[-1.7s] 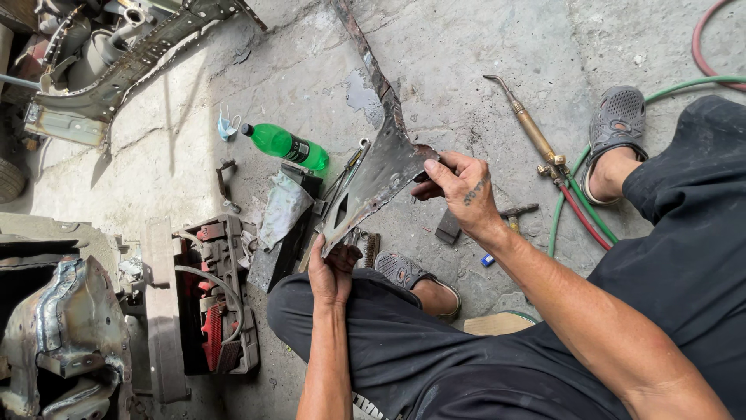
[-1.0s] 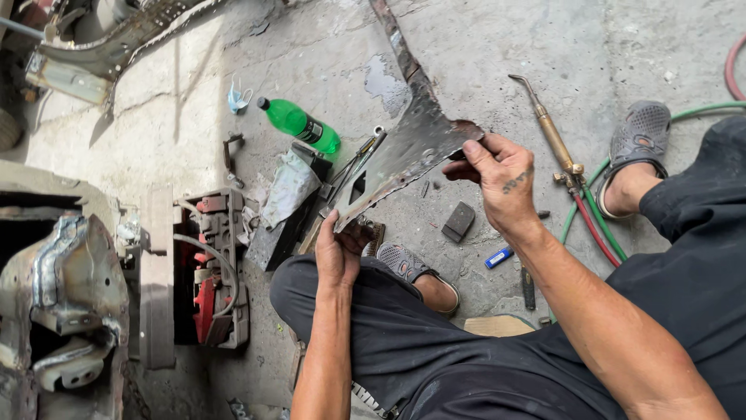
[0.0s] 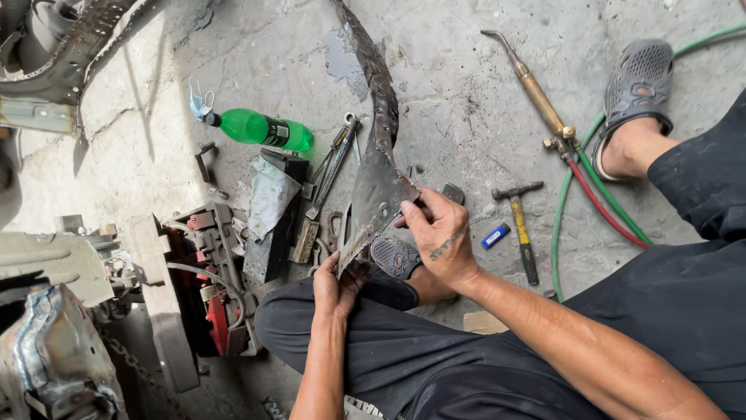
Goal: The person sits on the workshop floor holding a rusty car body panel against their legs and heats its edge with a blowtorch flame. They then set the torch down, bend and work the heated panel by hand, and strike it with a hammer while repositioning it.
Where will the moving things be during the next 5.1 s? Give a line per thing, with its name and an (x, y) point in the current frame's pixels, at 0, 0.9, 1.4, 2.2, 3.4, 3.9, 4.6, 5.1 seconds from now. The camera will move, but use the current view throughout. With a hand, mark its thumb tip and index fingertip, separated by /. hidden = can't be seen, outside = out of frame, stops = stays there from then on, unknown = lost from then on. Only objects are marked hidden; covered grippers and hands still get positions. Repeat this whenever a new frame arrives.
rusty car body panel: (379, 175) (348, 178) (377, 168) (438, 133) (447, 123) (436, 139) (432, 150) (435, 153)
left hand: (335, 254)/(352, 250) (303, 268)/(321, 270) (323, 252)/(336, 251) (370, 225)/(369, 218) (392, 219)/(392, 215) (377, 222)/(375, 217) (381, 227)/(383, 218) (377, 229)/(378, 218)
right hand: (406, 203)/(403, 201) (366, 224)/(368, 199) (418, 192)/(409, 188) (531, 140)/(520, 139) (539, 135)/(530, 131) (542, 149)/(539, 151) (539, 168)/(537, 172) (541, 171)/(538, 175)

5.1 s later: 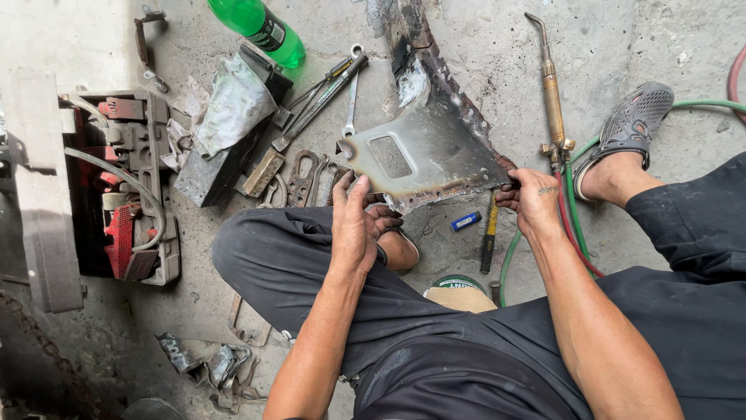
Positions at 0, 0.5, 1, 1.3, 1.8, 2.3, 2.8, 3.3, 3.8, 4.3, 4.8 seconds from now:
rusty car body panel: (431, 123) (425, 122) (425, 128) (424, 132) (408, 120) (404, 117) (409, 117) (415, 114) (419, 116) stops
yellow-handled hammer: (491, 224) (491, 224) (491, 224) (491, 224) (491, 224) (491, 224) (503, 201) (464, 97) (464, 95) (464, 83) (473, 96)
left hand: (360, 182)/(354, 171) (347, 177)/(351, 165) (407, 196)/(384, 174) (418, 203)/(393, 180) (406, 190)/(383, 171) (409, 184)/(400, 172) (416, 181)/(402, 174) (424, 174)/(424, 175) (435, 181)/(430, 179) (451, 181)/(442, 181) (442, 178)/(439, 179)
right hand: (513, 173)/(509, 176) (495, 175)/(491, 180) (493, 176)/(488, 175) (489, 176)/(494, 176) (462, 179)/(477, 166) (481, 227)/(496, 228) (495, 208)/(505, 206) (500, 156)/(509, 141) (505, 142)/(514, 134) (507, 140)/(519, 136) (520, 152)/(531, 143)

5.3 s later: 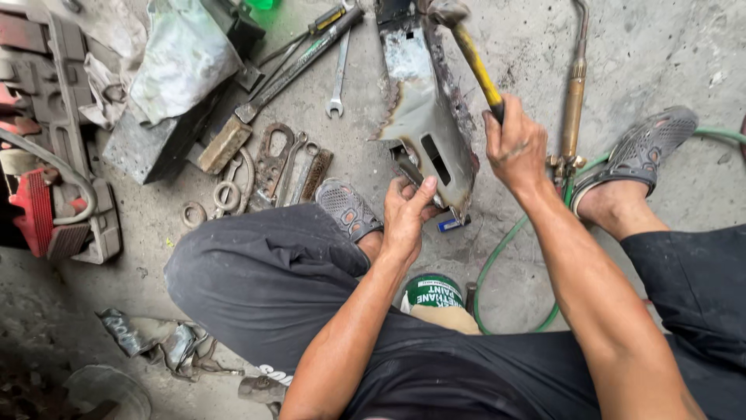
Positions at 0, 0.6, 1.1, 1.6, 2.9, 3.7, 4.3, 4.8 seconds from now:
rusty car body panel: (420, 96) (411, 98) (410, 97) (408, 97) (416, 92) (420, 84) (419, 73) (460, 72)
yellow-handled hammer: (478, 70) (495, 136) (512, 130) (507, 142) (484, 93) (516, 161) (533, 213) (533, 213)
left hand: (430, 182)/(423, 175) (408, 179)/(404, 174) (407, 166)/(405, 162) (397, 168)/(399, 168) (420, 175)/(414, 172) (430, 161)/(415, 148) (353, 115)/(372, 113) (335, 129)/(355, 123)
right hand: (492, 120)/(502, 110) (497, 165)/(509, 160) (507, 165)/(520, 158) (499, 176)/(511, 169) (478, 128)/(490, 123) (510, 171)/(523, 163) (483, 127)/(476, 129) (526, 113)/(515, 115)

